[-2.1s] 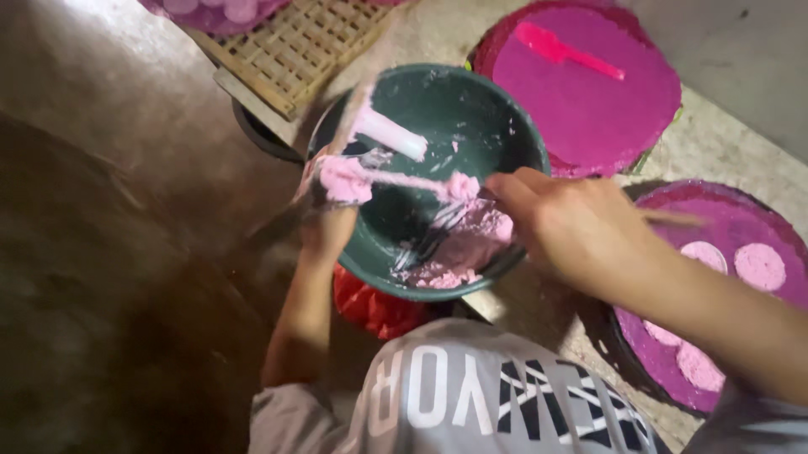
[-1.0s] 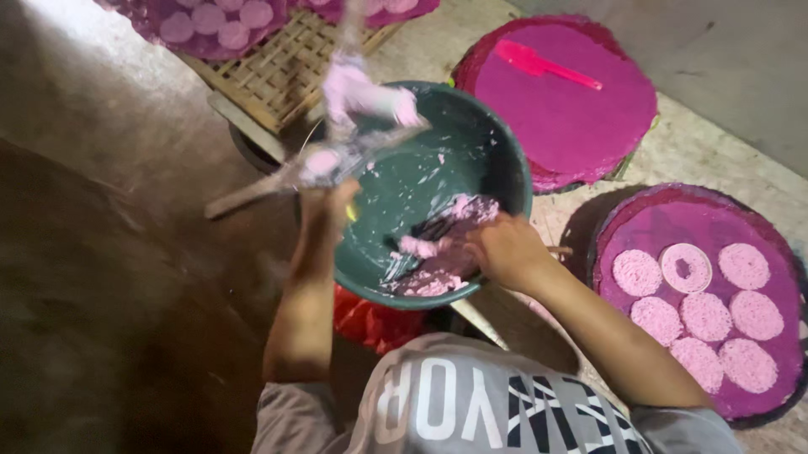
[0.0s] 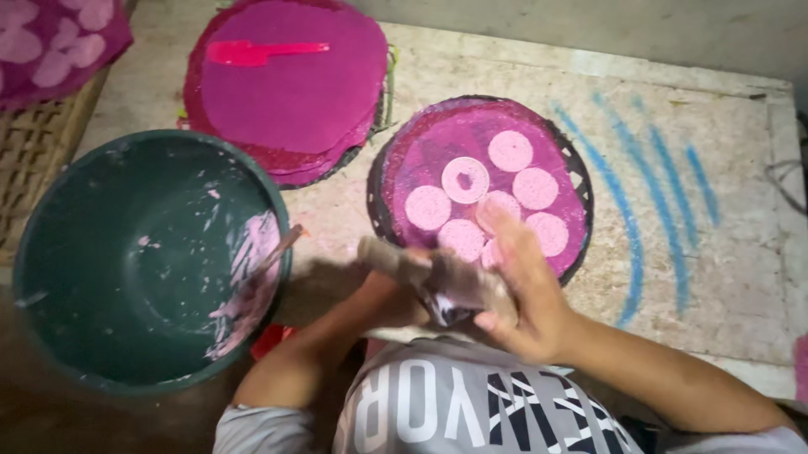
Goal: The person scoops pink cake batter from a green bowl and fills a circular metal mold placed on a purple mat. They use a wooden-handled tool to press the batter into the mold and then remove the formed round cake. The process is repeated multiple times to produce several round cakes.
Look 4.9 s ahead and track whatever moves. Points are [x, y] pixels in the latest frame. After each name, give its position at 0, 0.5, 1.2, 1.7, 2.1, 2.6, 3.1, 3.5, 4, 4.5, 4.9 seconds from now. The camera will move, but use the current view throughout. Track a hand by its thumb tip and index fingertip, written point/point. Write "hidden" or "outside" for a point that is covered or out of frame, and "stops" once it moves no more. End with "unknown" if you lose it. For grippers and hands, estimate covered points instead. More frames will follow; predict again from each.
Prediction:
wooden-handled batter press with brass tube: [452, 284] [529, 231] [520, 180] [526, 180] [566, 190] [626, 223] [647, 230] [660, 232] [638, 221] [587, 207] [575, 210]
white ring mold: [465, 180] [465, 180] [465, 180] [465, 180] [481, 188] [480, 190] [473, 184] [473, 131] [425, 183] [429, 204] [432, 203]
left hand: [449, 309]/[475, 278] [437, 143]/[483, 114] [431, 98]/[446, 96] [460, 160]/[464, 160] [460, 209]/[469, 186] [458, 219]/[473, 191] [476, 209]/[458, 143] [462, 129]/[442, 90] [402, 228]/[384, 206] [439, 241]/[408, 182] [439, 233]/[413, 174]
right hand: [484, 320]/[508, 233] [583, 241]/[550, 279] [557, 194]/[555, 239] [571, 203]/[545, 237] [605, 239]/[549, 225] [651, 288]/[600, 251] [668, 297]/[617, 255] [677, 298]/[619, 260] [659, 285]/[593, 250] [616, 273]/[558, 235] [605, 269]/[553, 242]

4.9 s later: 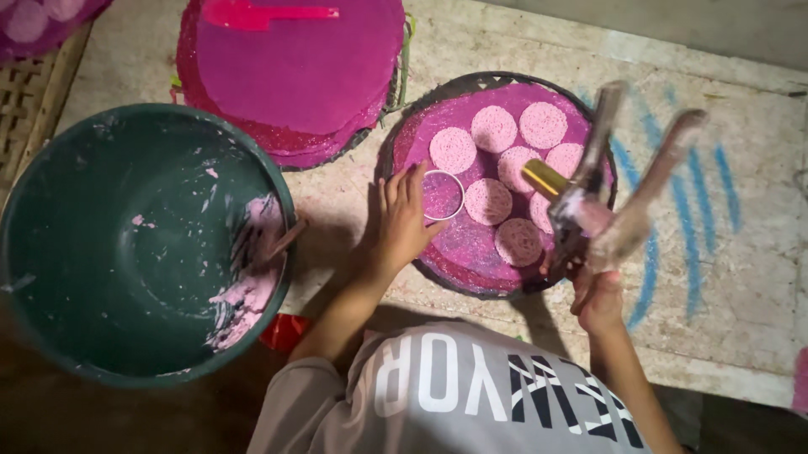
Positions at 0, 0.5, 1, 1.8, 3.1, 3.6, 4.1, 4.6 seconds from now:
wooden-handled batter press with brass tube: [591, 212] [483, 183] [442, 176] [447, 174] [653, 224] [682, 257] [565, 203] [451, 195]
white ring mold: [439, 195] [426, 194] [426, 194] [426, 194] [457, 209] [472, 247] [431, 222] [431, 222]
left hand: [445, 226]/[421, 164] [364, 118]/[397, 107] [340, 136]/[356, 130] [355, 123]/[369, 122] [466, 240]/[447, 173] [472, 273]/[457, 208] [394, 212]/[378, 172] [327, 137]/[368, 140]
right hand: [619, 279]/[564, 242] [527, 178]/[522, 232] [469, 177]/[493, 230] [480, 180]/[507, 218] [689, 281]/[614, 251] [712, 318]/[627, 286] [618, 240]/[555, 255] [486, 185]/[508, 241]

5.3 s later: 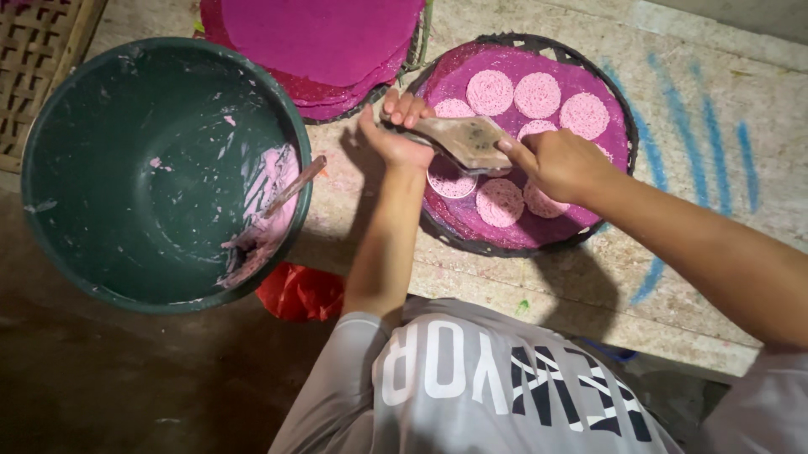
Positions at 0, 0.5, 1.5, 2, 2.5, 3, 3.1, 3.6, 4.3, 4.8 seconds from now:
wooden-handled batter press with brass tube: [470, 144] [461, 156] [322, 449] [157, 318] [134, 279] [154, 295] [145, 291] [94, 273] [198, 220] [139, 233]
wooden scooping stick: [290, 190] [290, 190] [290, 190] [297, 202] [302, 211] [311, 206] [319, 209] [303, 205] [322, 184] [312, 175]
left hand: [366, 103]/[388, 114] [359, 108]/[379, 120] [323, 405]/[348, 391] [183, 359]/[207, 348] [177, 282]/[169, 273] [184, 280]/[155, 266] [186, 283]/[152, 268] [140, 258]/[67, 244] [210, 230]/[208, 212] [162, 237]/[157, 220]
right hand: [503, 146]/[530, 172] [494, 156]/[517, 183] [391, 432]/[396, 376] [292, 172]/[287, 163] [292, 223]/[293, 210] [303, 220]/[306, 211] [315, 218]/[321, 213] [284, 232]/[259, 231] [269, 241]/[245, 228] [269, 229]/[257, 210]

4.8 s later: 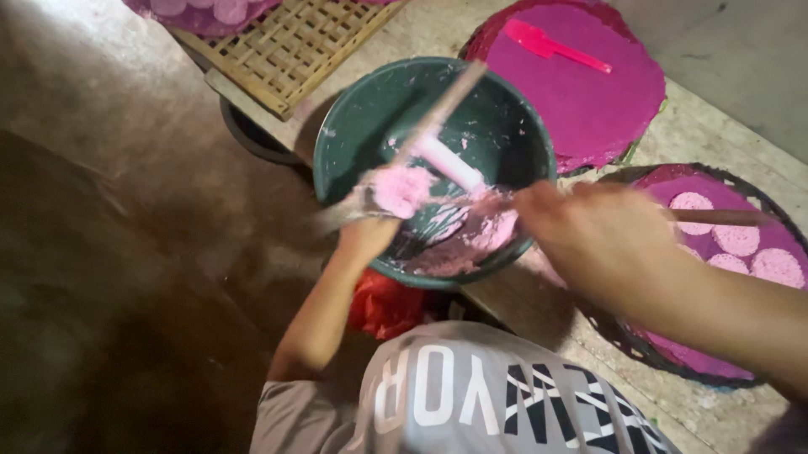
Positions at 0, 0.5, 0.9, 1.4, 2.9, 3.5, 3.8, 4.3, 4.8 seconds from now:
wooden-handled batter press with brass tube: [404, 183] [437, 214] [430, 201] [392, 161] [587, 292] [654, 346] [677, 344] [644, 312] [657, 301]
wooden scooping stick: [568, 208] [526, 221] [523, 220] [448, 172] [457, 218] stops
left hand: [419, 195]/[419, 181] [445, 230]/[442, 194] [440, 219]/[435, 175] [406, 164]/[389, 139] [594, 309]/[614, 296] [745, 381]/[757, 370] [720, 227]/outside [638, 194]/[659, 207] [646, 181]/[676, 194]
right hand: [553, 229]/[545, 212] [485, 243]/[482, 233] [490, 234]/[484, 221] [470, 204]/[447, 157] [802, 344]/outside outside/[770, 312] [787, 371]/[708, 378] [735, 331]/[689, 372] [757, 329]/[697, 352]

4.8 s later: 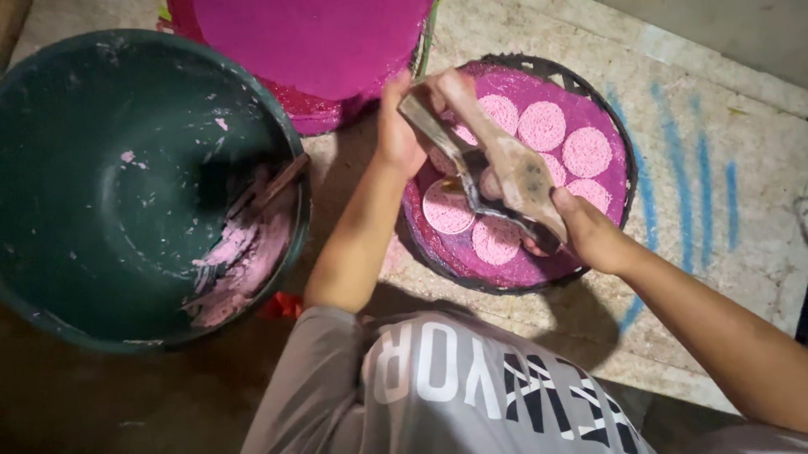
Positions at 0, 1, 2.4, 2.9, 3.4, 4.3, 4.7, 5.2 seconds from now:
wooden-handled batter press with brass tube: [505, 183] [602, 226] [328, 65] stops
white ring mold: [448, 206] [459, 212] [359, 263] [379, 277] stops
purple mat with round pink cakes: [518, 174] [518, 174] [518, 174] [535, 199] [530, 202] [545, 205] [773, 207] [800, 195]
left hand: [407, 78]/[444, 80] [451, 235]/[439, 172] [365, 272]/[344, 232] [444, 196]/[440, 176] [438, 181]/[427, 173] [490, 182]/[487, 180] [746, 142]/[736, 140] [793, 123]/[800, 109]
right hand: [559, 195]/[529, 232] [658, 293]/[582, 241] [388, 109]/[413, 52] [643, 222]/[648, 211] [638, 192]/[643, 187] [678, 182]/[682, 180] outside outside

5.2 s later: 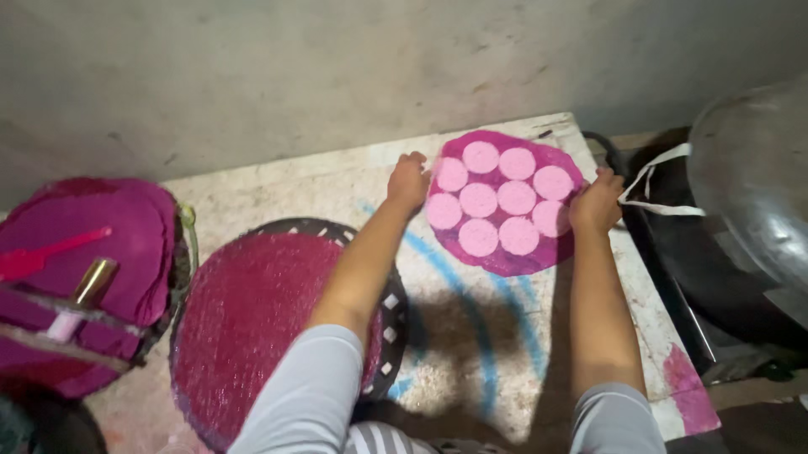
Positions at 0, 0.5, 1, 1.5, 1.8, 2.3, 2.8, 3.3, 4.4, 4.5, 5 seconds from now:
wooden-handled batter press with brass tube: [66, 324] [66, 324] [66, 324] [66, 324] [62, 329] [102, 287] [215, 397] [211, 356] [223, 355] [226, 344] [207, 344]
white ring mold: outside outside outside outside outside [139, 449] [187, 396] stops
purple mat with round pink cakes: [505, 202] [461, 199] stops
round black basket tray: [288, 338] [265, 339] [291, 322] [301, 312] stops
dark red mesh mat: [275, 338] [246, 343] [274, 321] [298, 311] [296, 304] stops
left hand: [429, 169]/[426, 158] [110, 400]/[80, 393] [176, 430]/[130, 417] outside outside [128, 437]/[122, 432] outside/[44, 350] [9, 376]/[34, 372] [58, 361]/[82, 355] [63, 355]/[86, 351] [7, 360]/[41, 355]
right hand: [583, 179]/[597, 167] [316, 319]/[318, 289] [311, 310]/[314, 267] [217, 312]/[232, 258] [57, 405]/[44, 335] [47, 410]/[75, 360] [195, 413]/[213, 447] [170, 370]/[224, 403] [185, 375]/[236, 404] [185, 370]/[240, 394] [180, 369]/[229, 377]

